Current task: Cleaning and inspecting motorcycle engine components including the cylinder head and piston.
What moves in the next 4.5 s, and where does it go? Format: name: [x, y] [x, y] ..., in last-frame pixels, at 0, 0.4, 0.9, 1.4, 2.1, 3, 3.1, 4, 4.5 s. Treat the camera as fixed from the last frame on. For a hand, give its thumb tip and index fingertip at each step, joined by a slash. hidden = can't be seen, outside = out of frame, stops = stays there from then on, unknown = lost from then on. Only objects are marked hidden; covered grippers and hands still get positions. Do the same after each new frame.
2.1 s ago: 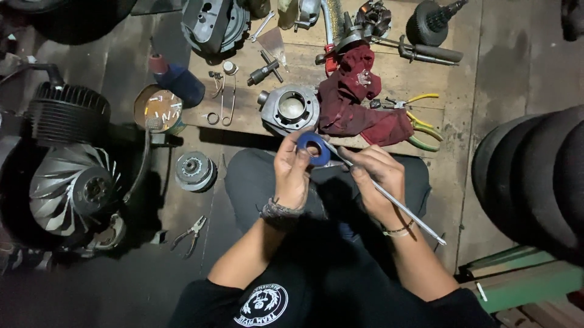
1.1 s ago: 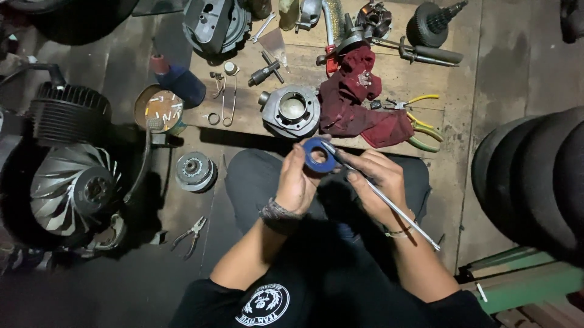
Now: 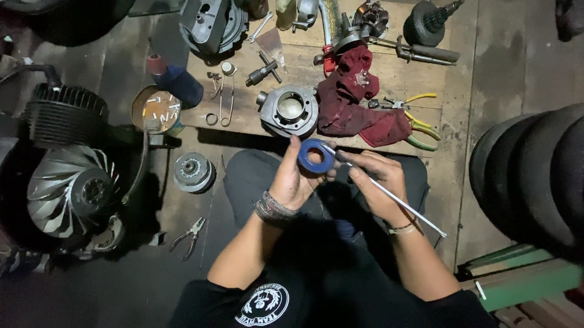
blue ring-shaped oil seal: [315, 156] [322, 158] [327, 156] [321, 151] [320, 153] [318, 154] [316, 152] [319, 164] [314, 166]
long thin metal screwdriver shaft: [383, 190] [382, 188] [387, 180] [382, 184] [385, 188] [385, 186] [389, 186] [390, 190] [396, 193]
left hand: [291, 134]/[335, 145] [300, 131]/[332, 151] [304, 136]/[331, 144] [304, 145]/[322, 133] [300, 137]/[321, 137] [299, 133]/[317, 144] [299, 130]/[317, 143] [306, 134]/[317, 158] [305, 137]/[331, 153]
right hand: [351, 168]/[341, 158] [345, 168]/[338, 156] [359, 157]/[347, 148] [356, 160]/[344, 148] [352, 162]/[345, 154] [348, 165]/[342, 154] [349, 166]/[344, 155] [348, 171]/[342, 158] [354, 176]/[347, 165]

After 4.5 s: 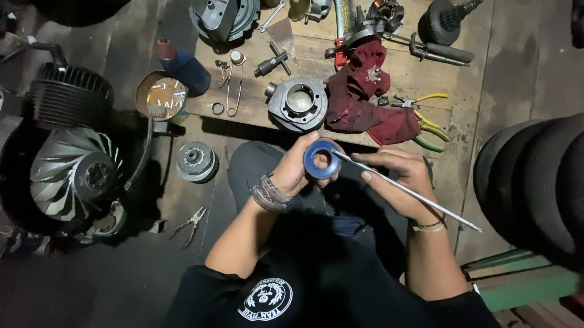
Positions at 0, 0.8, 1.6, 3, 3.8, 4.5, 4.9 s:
blue ring-shaped oil seal: [321, 159] [326, 163] [317, 149] [322, 142] [329, 135] [321, 134] [323, 135]
long thin metal screwdriver shaft: [406, 190] [399, 185] [406, 186] [398, 191] [391, 182] [397, 184] [402, 185]
left hand: [314, 129]/[339, 147] [321, 131]/[340, 152] [309, 119]/[324, 139] [301, 128]/[331, 116] [307, 133]/[324, 110] [307, 142]/[309, 114] [307, 142]/[313, 115]
right hand: [363, 172]/[356, 159] [354, 171]/[348, 159] [361, 168]/[357, 154] [352, 173]/[346, 163] [353, 165]/[345, 153] [359, 166]/[349, 156] [358, 165]/[350, 155]

